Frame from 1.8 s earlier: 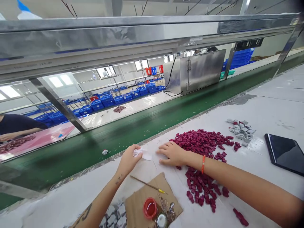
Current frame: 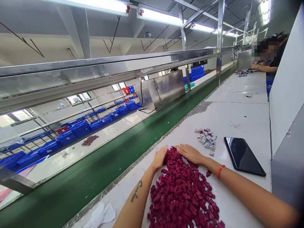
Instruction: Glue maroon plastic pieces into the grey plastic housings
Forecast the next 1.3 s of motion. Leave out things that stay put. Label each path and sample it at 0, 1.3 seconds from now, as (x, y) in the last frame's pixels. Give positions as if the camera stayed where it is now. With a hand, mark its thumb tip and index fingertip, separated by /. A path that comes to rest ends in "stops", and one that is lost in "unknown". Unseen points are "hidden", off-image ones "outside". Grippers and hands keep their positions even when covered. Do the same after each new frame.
pile of maroon plastic pieces: (183, 193) (192, 204)
left hand: (170, 150)/(169, 145) (163, 180)/(159, 169)
right hand: (175, 153)/(173, 148) (201, 159)/(193, 156)

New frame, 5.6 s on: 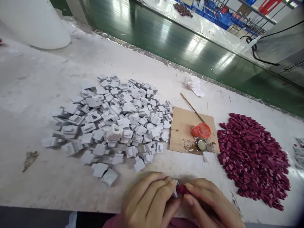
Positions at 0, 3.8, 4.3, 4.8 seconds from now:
grey plastic housing: (175, 189) (140, 30) stops
maroon plastic piece: (182, 189) (143, 35) stops
maroon plastic piece: hidden (208, 146) (210, 147) (184, 190)
right hand: (188, 196)/(188, 191) (216, 151)/(210, 145) (217, 153)/(215, 148) (189, 191)/(190, 193)

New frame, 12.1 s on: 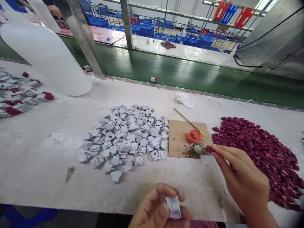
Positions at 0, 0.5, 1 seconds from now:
maroon plastic piece: (209, 149) (203, 148) (199, 148)
right hand: (215, 156)/(212, 149) (210, 153)/(203, 147) (206, 153)/(200, 149)

